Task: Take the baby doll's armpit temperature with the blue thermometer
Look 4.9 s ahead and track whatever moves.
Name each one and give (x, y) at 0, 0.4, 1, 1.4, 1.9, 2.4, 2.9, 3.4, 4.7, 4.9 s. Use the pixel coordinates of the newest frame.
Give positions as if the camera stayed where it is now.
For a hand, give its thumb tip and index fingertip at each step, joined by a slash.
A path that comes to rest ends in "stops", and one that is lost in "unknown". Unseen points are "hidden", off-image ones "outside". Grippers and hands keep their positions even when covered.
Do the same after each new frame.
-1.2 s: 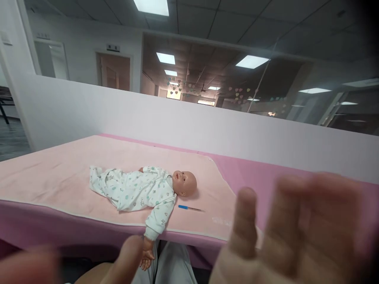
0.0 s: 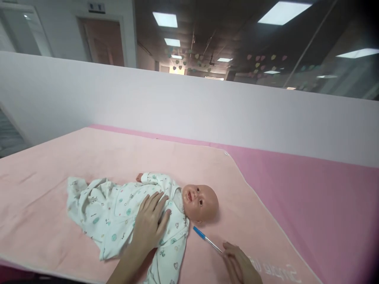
blue pen-like thermometer: (210, 242) (241, 251) (246, 263) (227, 258) (211, 247) stops
left hand: (167, 209)/(170, 197) (172, 204)/(173, 202) (167, 206)/(173, 204) (165, 207)/(172, 206) (166, 207)/(170, 202) (166, 210)/(169, 209) (166, 206)/(171, 203) (169, 206)/(171, 207) (166, 218)/(171, 214) (157, 216)/(160, 208)
right hand: (225, 259)/(222, 256) (266, 237)/(278, 272) (256, 238)/(273, 276) (239, 234)/(251, 269) (222, 255)/(226, 264) (170, 213)/(166, 208) (170, 212)/(168, 204) (170, 210)/(168, 212) (174, 209)/(171, 219) (176, 210)/(174, 218)

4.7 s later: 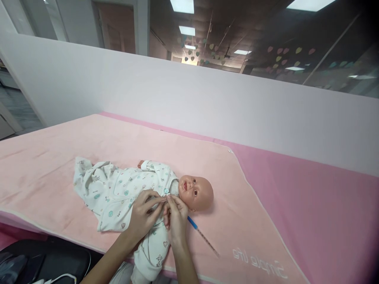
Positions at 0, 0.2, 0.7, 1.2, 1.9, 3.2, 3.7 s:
left hand: (161, 202)/(166, 199) (153, 199)/(156, 193) (146, 198)/(149, 198) (143, 198)/(149, 195) (143, 199)/(146, 199) (129, 203)/(132, 200) (128, 202)/(133, 199)
right hand: (169, 194)/(166, 203) (171, 196)/(169, 203) (148, 207)/(146, 211) (147, 197)/(143, 206) (147, 200)/(144, 209) (148, 202)/(150, 218) (148, 202)/(151, 217)

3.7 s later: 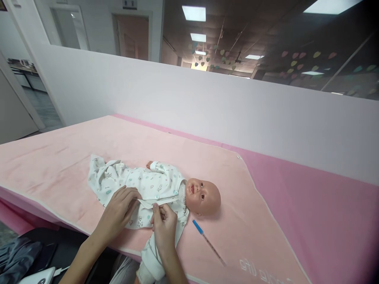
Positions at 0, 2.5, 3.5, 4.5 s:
blue pen-like thermometer: (208, 241) (218, 245) hidden hidden
white patterned baby onesie: (142, 192) (141, 202) (150, 200) (148, 201)
left hand: (137, 201)/(141, 198) (171, 167)/(174, 168) (162, 169)/(170, 163) (162, 169)/(163, 171)
right hand: (155, 202)/(157, 217) (237, 256)/(232, 254) (180, 172)/(178, 173) (179, 193)/(172, 189)

